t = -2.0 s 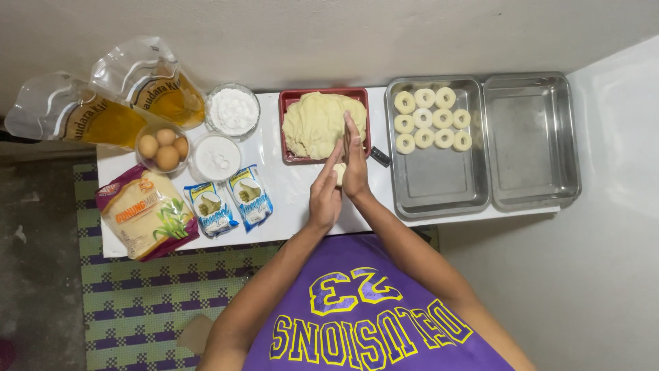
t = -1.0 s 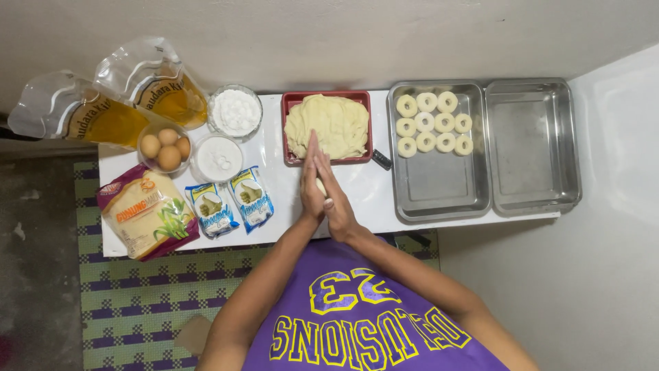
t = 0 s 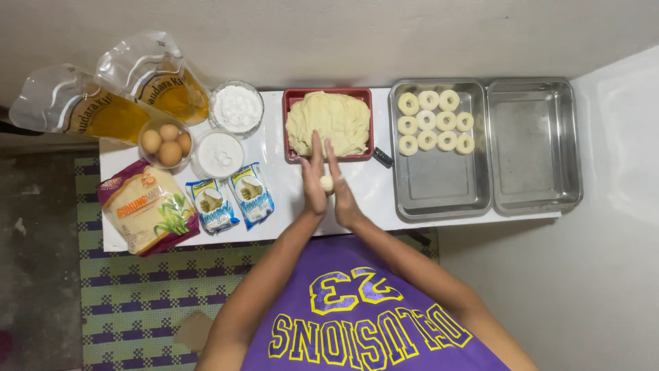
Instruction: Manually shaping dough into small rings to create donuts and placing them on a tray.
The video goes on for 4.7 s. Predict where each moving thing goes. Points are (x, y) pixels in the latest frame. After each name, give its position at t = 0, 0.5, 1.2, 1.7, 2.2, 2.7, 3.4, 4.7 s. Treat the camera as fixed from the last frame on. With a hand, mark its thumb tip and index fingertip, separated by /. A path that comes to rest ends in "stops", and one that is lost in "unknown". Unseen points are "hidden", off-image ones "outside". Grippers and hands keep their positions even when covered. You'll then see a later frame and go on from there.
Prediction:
small dough ball: (326, 182) (338, 178) (313, 181) (335, 181) (330, 175) (322, 181) (313, 189) hidden
left hand: (304, 157)/(316, 131) (316, 172)/(332, 145) (293, 153)/(304, 128) (324, 161)/(333, 164) (313, 160)/(328, 138) (321, 162)/(334, 146) (283, 159)/(307, 138) (299, 163)/(310, 143)
right hand: (345, 173)/(334, 143) (354, 149)/(347, 121) (333, 181)/(320, 148) (362, 149)/(329, 138) (330, 161)/(332, 125) (327, 156)/(336, 123) (313, 187)/(319, 155) (307, 199)/(304, 161)

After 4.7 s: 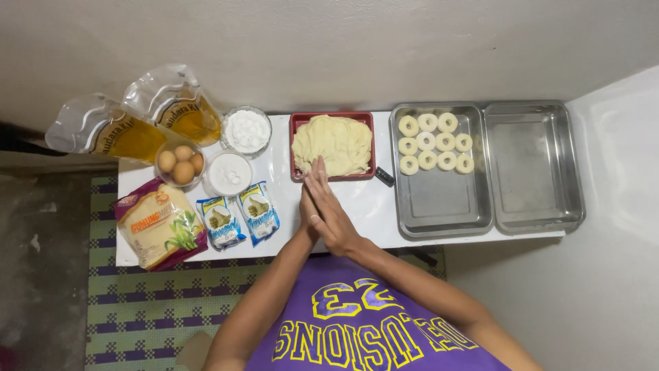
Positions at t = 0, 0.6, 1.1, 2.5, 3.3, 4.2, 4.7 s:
left hand: (306, 180)/(316, 161) (301, 177)/(311, 148) (313, 177)/(314, 147) (295, 169)/(312, 163) (321, 181)/(334, 181) (317, 180)/(332, 185) (319, 185)/(334, 187)
right hand: (313, 213)/(311, 176) (344, 217)/(321, 169) (348, 206)/(329, 163) (324, 201)/(318, 187) (329, 201)/(329, 183) (329, 205)/(328, 194) (327, 204)/(329, 196)

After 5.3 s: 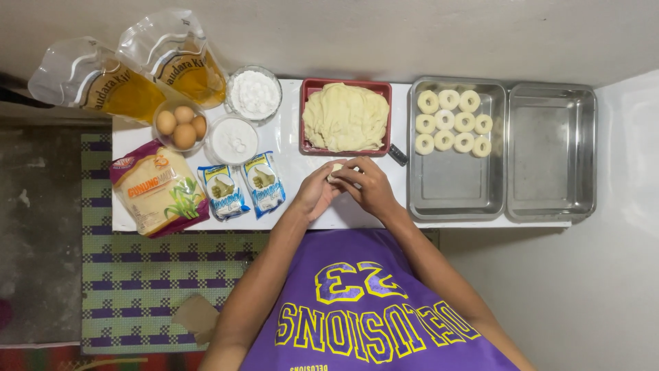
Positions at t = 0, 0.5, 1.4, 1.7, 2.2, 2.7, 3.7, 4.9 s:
small dough ball: (336, 172) (337, 169) (333, 169) (332, 169) (335, 173) (332, 176) (319, 169) (319, 166)
left hand: (329, 166)/(345, 162) (329, 166)/(343, 160) (326, 163)/(339, 156) (333, 165)/(345, 162) (346, 173)/(348, 166) (340, 167)/(342, 176) (321, 158)/(326, 158) (326, 168)/(328, 135)
right hand: (338, 182)/(340, 172) (336, 181)/(338, 172) (345, 170)/(348, 166) (346, 170)/(346, 166) (349, 169)/(350, 165) (361, 162)/(359, 163) (367, 145)/(367, 141) (348, 157)/(350, 152)

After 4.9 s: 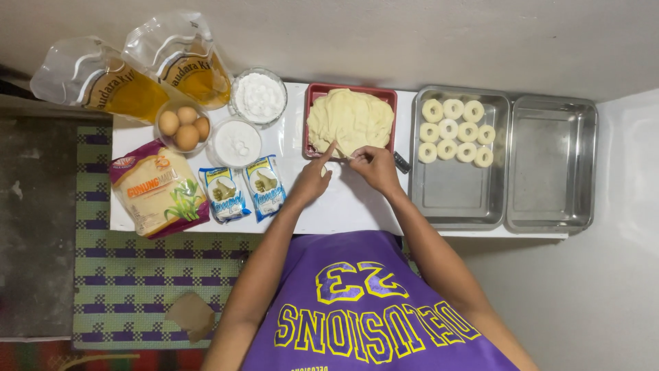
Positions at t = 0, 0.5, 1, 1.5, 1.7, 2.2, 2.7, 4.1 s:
small dough ball: (323, 171) (323, 171) (335, 179) (337, 177) (351, 190) (353, 189) (353, 189) (363, 180)
left hand: (331, 173)/(334, 139) (335, 171)/(332, 139) (345, 176)/(348, 175) (345, 176)/(348, 168) (358, 187)/(357, 176) (353, 178)/(363, 176) (358, 189)/(359, 172) (331, 177)/(328, 159)
right hand: (353, 163)/(355, 158) (365, 176)/(365, 174) (343, 185)/(354, 183) (358, 169)/(354, 167) (365, 158)/(350, 157) (363, 160)/(341, 171) (359, 162)/(342, 163) (366, 158)/(363, 181)

